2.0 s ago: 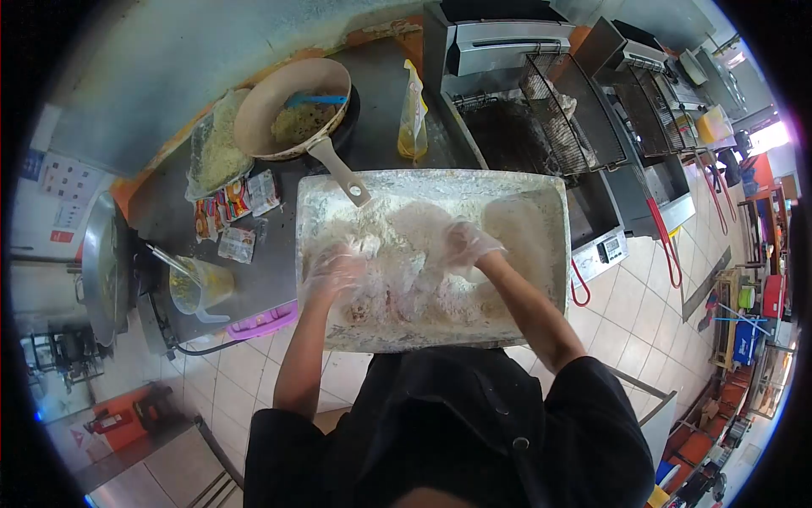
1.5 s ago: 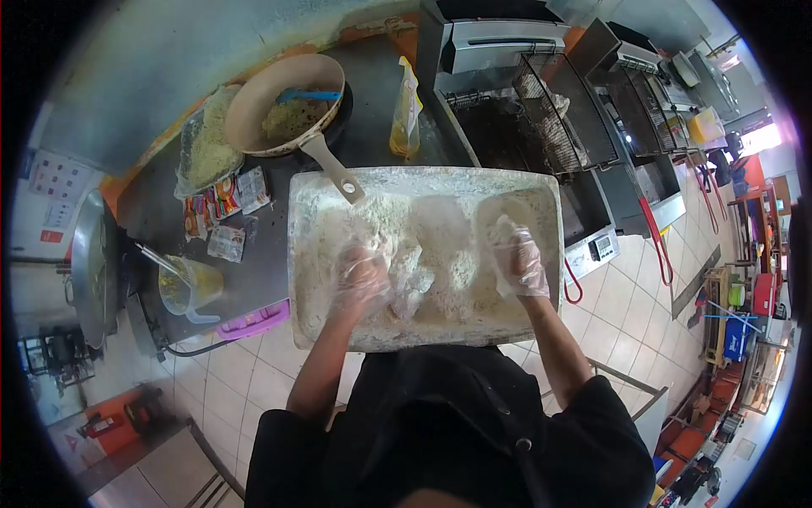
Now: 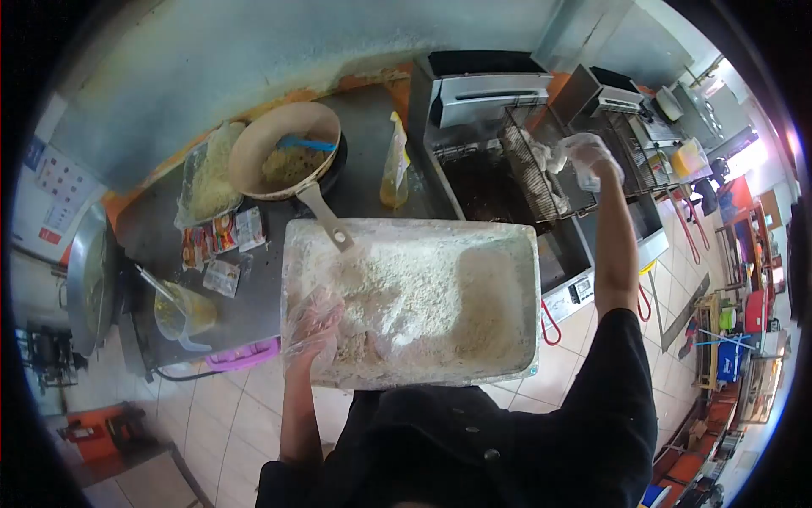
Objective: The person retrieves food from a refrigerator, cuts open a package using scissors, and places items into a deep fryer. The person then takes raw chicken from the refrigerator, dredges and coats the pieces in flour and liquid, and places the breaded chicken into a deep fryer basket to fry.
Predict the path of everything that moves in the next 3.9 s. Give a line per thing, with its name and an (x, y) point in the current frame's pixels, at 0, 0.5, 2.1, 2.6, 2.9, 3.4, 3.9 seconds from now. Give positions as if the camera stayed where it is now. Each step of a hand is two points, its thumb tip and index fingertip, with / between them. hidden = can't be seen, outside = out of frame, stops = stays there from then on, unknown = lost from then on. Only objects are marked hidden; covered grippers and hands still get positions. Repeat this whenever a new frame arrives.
flour-coated chicken piece: hidden (385, 312) (480, 274) (577, 162) hidden hidden hidden
flour-coated chicken piece: hidden (345, 313) (434, 268) hidden hidden hidden hidden
flour-coated chicken piece: hidden hidden hidden (353, 328) (354, 335) (331, 314) (373, 284)
flour-coated chicken piece: hidden hidden hidden hidden (390, 337) (436, 292) (438, 283)
left hand: (341, 308)/(331, 294) (356, 319)/(343, 304) (454, 288)/(451, 272) (355, 328)/(345, 329) (356, 339)/(348, 339) (346, 319)/(342, 313) (392, 299)/(387, 284)
right hand: (564, 153)/(567, 147) (395, 317)/(383, 299) (509, 270)/(487, 258) (576, 149)/(575, 147) (486, 240)/(477, 226) (429, 293)/(420, 276) (444, 276)/(439, 271)

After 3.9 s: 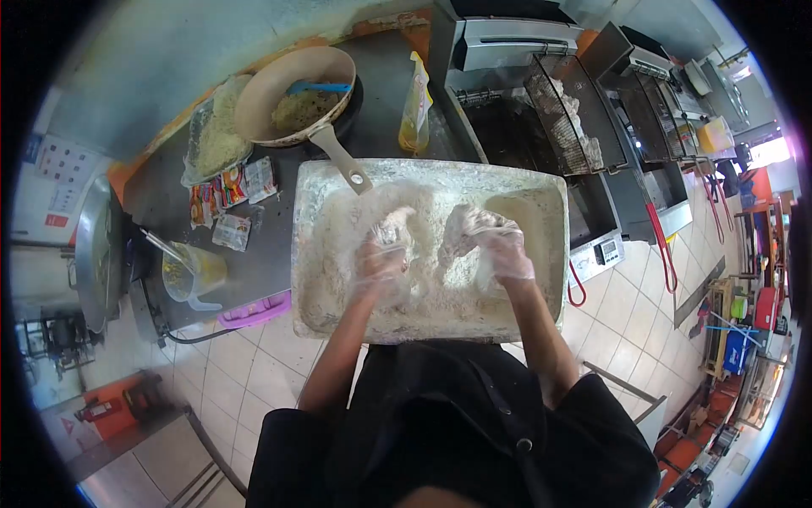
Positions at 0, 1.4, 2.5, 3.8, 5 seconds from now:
left hand: (412, 248)/(407, 231) (432, 276)/(424, 258) (442, 259)/(433, 244) (398, 221)/(396, 213) (360, 237)/(348, 242)
right hand: (470, 223)/(464, 218) (499, 206)/(480, 193) (438, 245)/(432, 233) (432, 241)/(417, 234) (607, 255)/(607, 253)

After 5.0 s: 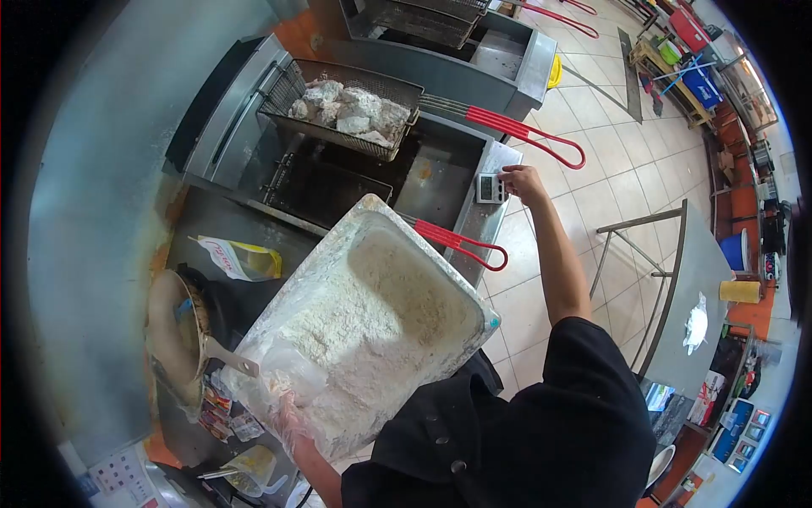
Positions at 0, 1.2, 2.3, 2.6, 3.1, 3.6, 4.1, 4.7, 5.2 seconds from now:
wire fryer basket with red handle: (345, 109) (345, 109) (345, 109) (343, 110) (345, 113) (329, 117) (328, 97) (361, 139) (345, 141)
white digital kitchen timer: (491, 188) (495, 205) (488, 201) stops
left hand: (289, 393)/(291, 396) (292, 398)/(291, 396) (294, 404)/(289, 404) (288, 395)/(287, 394) (292, 402)/(292, 400) (306, 394)/(306, 395) (326, 393)/(320, 394) (308, 399)/(315, 399) (314, 411)/(316, 410)
right hand: (500, 175)/(501, 171) (503, 197)/(501, 202) (502, 130)/(511, 115) (498, 113)/(494, 106) (501, 111)/(496, 105) (460, 141)/(463, 142) (493, 128)/(487, 121) (454, 119)/(453, 115) (438, 146)/(436, 140)

